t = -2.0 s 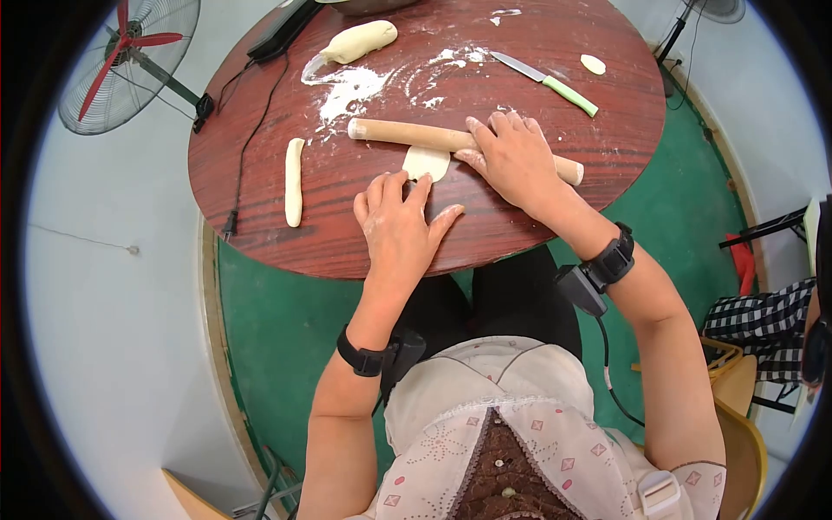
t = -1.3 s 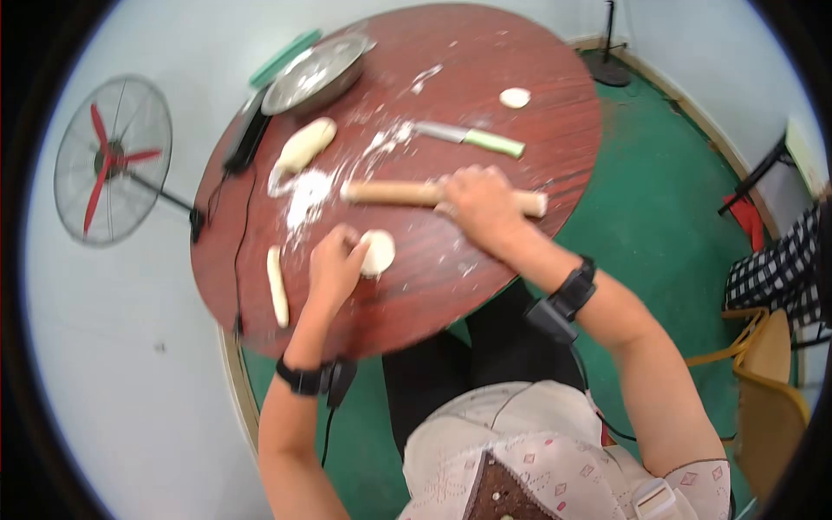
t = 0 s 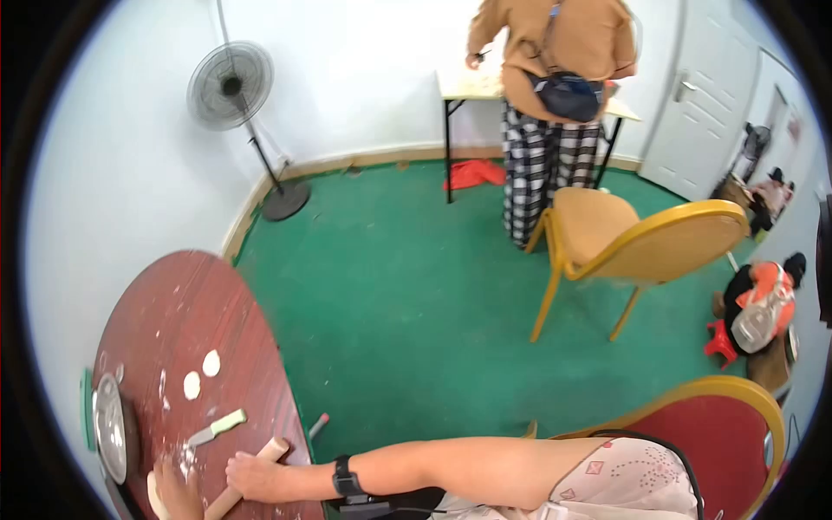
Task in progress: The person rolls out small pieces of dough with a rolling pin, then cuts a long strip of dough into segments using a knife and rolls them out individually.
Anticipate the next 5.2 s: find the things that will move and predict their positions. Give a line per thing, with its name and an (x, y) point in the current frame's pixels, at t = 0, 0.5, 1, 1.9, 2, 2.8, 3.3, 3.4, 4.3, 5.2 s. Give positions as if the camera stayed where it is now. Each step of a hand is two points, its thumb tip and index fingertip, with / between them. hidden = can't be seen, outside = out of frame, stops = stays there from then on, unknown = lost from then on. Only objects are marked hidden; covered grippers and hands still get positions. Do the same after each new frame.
wooden rolling pin: (244, 478) (243, 481) (242, 484) (230, 492) stops

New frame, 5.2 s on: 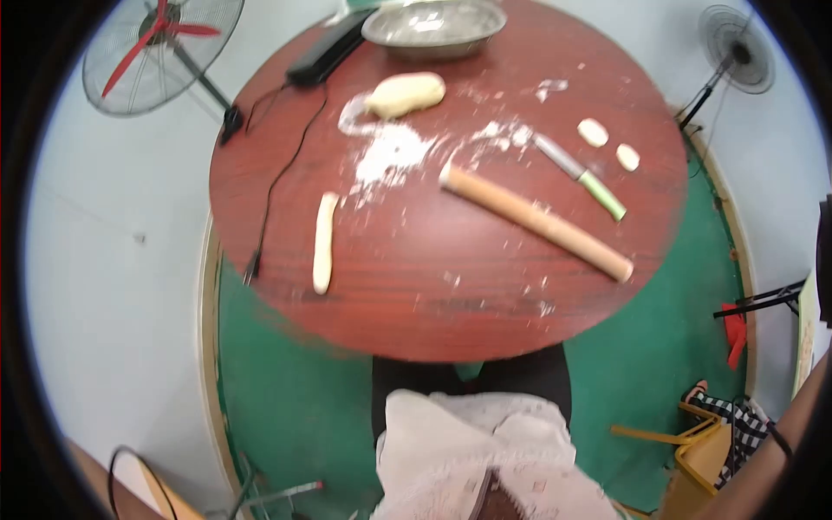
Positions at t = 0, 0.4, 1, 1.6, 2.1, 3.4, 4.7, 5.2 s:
green-handled knife: (581, 174) (581, 174) (581, 174) (581, 174) (581, 174) (458, 248) stops
long dough strip: (324, 243) (324, 243) (324, 237) (352, 229) (406, 263) stops
left hand: (258, 397)/(264, 384) (94, 377)/(103, 337) (332, 255)/(314, 235) (336, 225)/(353, 205) (398, 286)/(394, 257) (430, 244)/(423, 234) stops
right hand: (698, 307)/(691, 286) (813, 269)/(803, 255) (535, 231)/(545, 203) (536, 230)/(547, 202) (572, 185)/(589, 164) (484, 290)/(468, 246) (474, 289)/(462, 250) (478, 284)/(462, 246)

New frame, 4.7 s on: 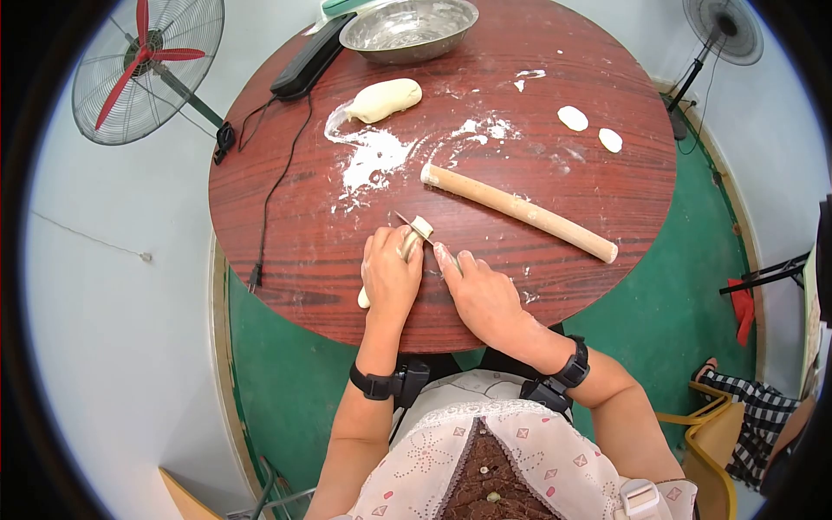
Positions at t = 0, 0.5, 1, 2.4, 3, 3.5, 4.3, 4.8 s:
green-handled knife: (435, 247) (436, 246) (447, 240) (467, 241) (471, 243) (566, 153) (561, 168) (561, 168)
long dough strip: (395, 263) (395, 264) (393, 267) (333, 258) (284, 217) stops
small dough piece: hidden hidden (425, 224) (425, 224) (425, 224) (426, 224) (424, 232) (423, 204)
left hand: (415, 242)/(408, 230) (419, 245)/(408, 229) (419, 244)/(407, 229) (326, 222)/(326, 213) (312, 195)/(304, 177) (432, 234)/(419, 216) (422, 227)/(423, 207) (413, 196)/(428, 201)
right hand: (458, 283)/(444, 246) (462, 278)/(444, 243) (476, 267)/(455, 228) (482, 275)/(477, 237) (482, 277)/(479, 239) (567, 170)/(573, 140) (425, 254)/(420, 220) (418, 213)/(413, 188)

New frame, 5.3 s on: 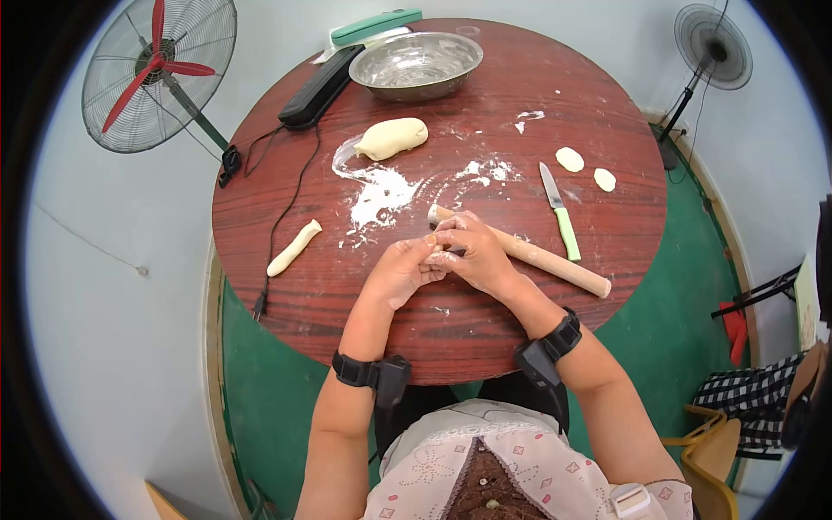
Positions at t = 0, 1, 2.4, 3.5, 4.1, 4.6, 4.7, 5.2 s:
small dough piece: (435, 247) (441, 247) (443, 251) (390, 220) stops
left hand: (430, 236)/(446, 242) (430, 242)/(443, 240) (440, 250)/(451, 250) (387, 214)/(385, 213) (403, 251)/(388, 218) (400, 234)/(389, 213) (383, 216)/(384, 204) (384, 223)/(383, 212)
right hand: (433, 260)/(428, 237) (438, 259)/(434, 237) (439, 266)/(436, 244) (449, 237)/(454, 217) (450, 233)/(454, 220) stops

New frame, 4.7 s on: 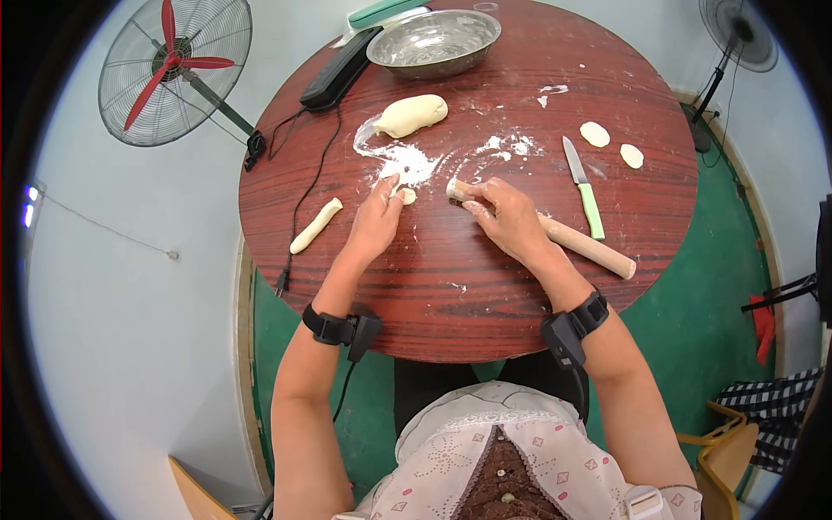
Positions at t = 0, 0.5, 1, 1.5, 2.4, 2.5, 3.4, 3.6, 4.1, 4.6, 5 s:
wooden rolling pin: (542, 225) (542, 225) (542, 225) (542, 225) (542, 225) (542, 225) (542, 225) (542, 225) (542, 225) (542, 219) (504, 256)
small dough piece: (407, 196) (407, 196) (386, 189) (390, 194) (388, 200) (389, 201) (382, 192) (394, 197) (452, 252) (464, 256) (459, 259)
left hand: (400, 192)/(402, 180) (403, 199)/(402, 189) (382, 192)/(380, 183) (390, 201)/(390, 195) (388, 213)/(386, 190) (392, 212)/(387, 196) (379, 193)/(377, 191) (385, 198)/(388, 197) (433, 263)/(443, 257) (480, 294)/(467, 261) (477, 293)/(457, 263)
right hand: (470, 205)/(469, 193) (470, 204)/(473, 197) (470, 207)/(474, 200) (470, 207)/(473, 199) (472, 202)/(471, 193) (473, 201)/(472, 192) (474, 200)/(474, 192) (473, 200)/(473, 193) (475, 200)/(473, 191) (526, 227)/(527, 198) (500, 266)/(491, 235)

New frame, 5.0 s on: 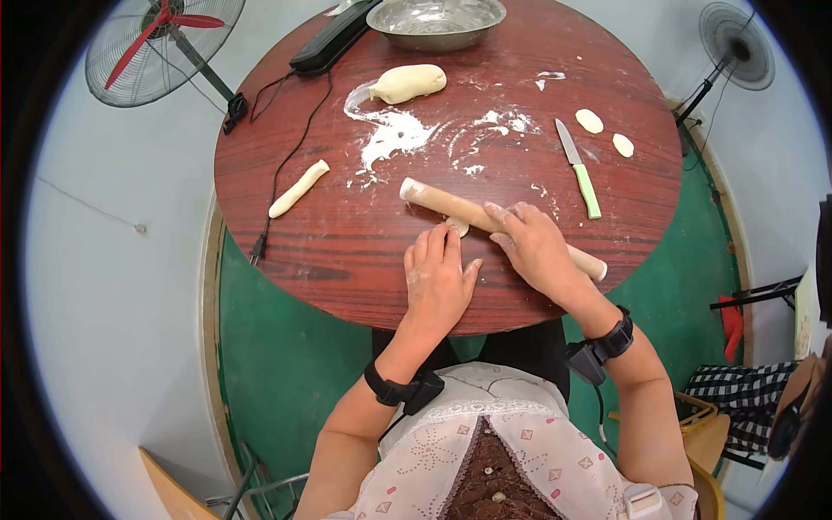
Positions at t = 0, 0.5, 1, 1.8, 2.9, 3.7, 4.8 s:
left hand: (473, 262)/(455, 230) (464, 255)/(455, 245) (459, 256)/(452, 245) (454, 255)/(461, 231) (457, 273)/(461, 248) (470, 282)/(462, 250) (454, 268)/(454, 237)
right hand: (498, 236)/(492, 203) (499, 226)/(493, 198) (491, 228)/(492, 194) (511, 242)/(504, 206) (496, 240)/(500, 223) (478, 231)/(472, 204) (494, 229)/(495, 197)

